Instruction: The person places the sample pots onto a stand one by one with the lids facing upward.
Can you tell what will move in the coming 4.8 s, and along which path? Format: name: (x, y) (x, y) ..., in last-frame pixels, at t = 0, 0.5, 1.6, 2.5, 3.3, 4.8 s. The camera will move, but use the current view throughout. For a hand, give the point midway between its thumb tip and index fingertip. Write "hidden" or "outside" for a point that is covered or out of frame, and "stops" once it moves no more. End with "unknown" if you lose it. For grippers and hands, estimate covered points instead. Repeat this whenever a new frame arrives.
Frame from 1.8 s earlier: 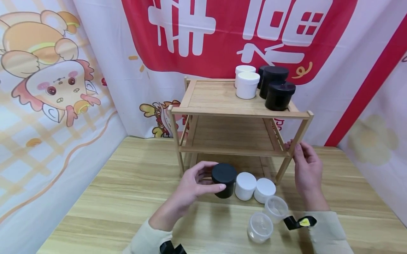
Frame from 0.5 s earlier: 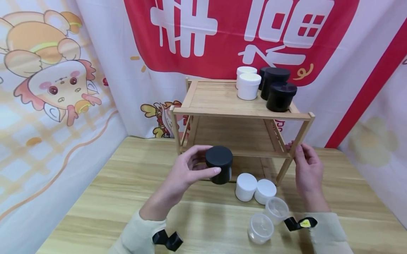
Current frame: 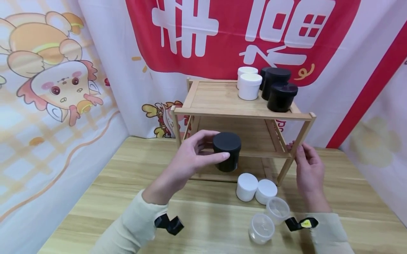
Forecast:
black sample pot: (227, 151) (228, 139) (243, 103) (248, 94) (253, 92) (255, 92)
left hand: (220, 144) (223, 132) (239, 94) (244, 84) (249, 82) (253, 84)

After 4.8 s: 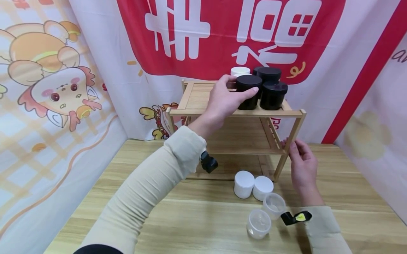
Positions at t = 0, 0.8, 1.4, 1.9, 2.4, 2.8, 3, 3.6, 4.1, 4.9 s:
left hand: (243, 84) (223, 92) (231, 152) (232, 166) (236, 177) (233, 180) (235, 180) (237, 181) stops

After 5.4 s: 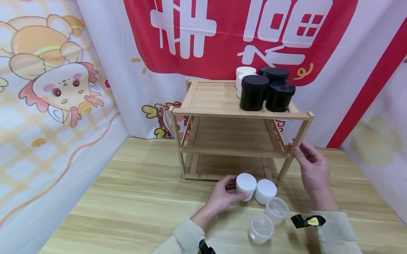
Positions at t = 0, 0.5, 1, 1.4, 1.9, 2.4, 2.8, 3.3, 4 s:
white sample pot: (246, 187) (245, 188) (244, 188) (243, 186) (242, 185) (241, 183) (237, 173) (233, 163) (226, 140)
left hand: (240, 186) (239, 186) (239, 186) (237, 183) (237, 182) (236, 180) (232, 170) (227, 159) (220, 135)

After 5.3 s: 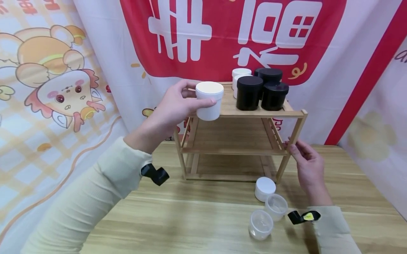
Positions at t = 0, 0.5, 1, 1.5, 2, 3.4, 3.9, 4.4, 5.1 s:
white sample pot: (209, 100) (211, 96) (216, 89) (217, 83) (218, 81) (220, 79) stops
left hand: (204, 93) (206, 89) (211, 83) (213, 77) (214, 76) (216, 73) stops

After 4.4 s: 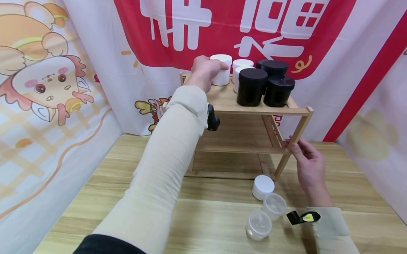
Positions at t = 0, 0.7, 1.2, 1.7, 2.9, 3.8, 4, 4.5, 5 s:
left hand: (217, 64) (217, 64) (210, 61) (210, 73) (227, 175) (245, 207) (249, 213) (254, 222) (256, 227)

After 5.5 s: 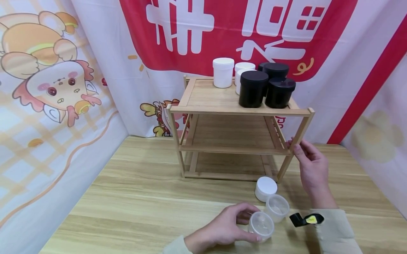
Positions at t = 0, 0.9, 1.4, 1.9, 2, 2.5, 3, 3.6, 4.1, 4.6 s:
clear sample pot: (261, 226) (257, 221) (251, 209) (244, 200) (242, 199) (236, 192) (224, 182) (211, 168) (204, 148) (200, 123)
left hand: (257, 225) (253, 219) (245, 207) (238, 198) (237, 197) (231, 189) (219, 177) (206, 164) (199, 144) (196, 117)

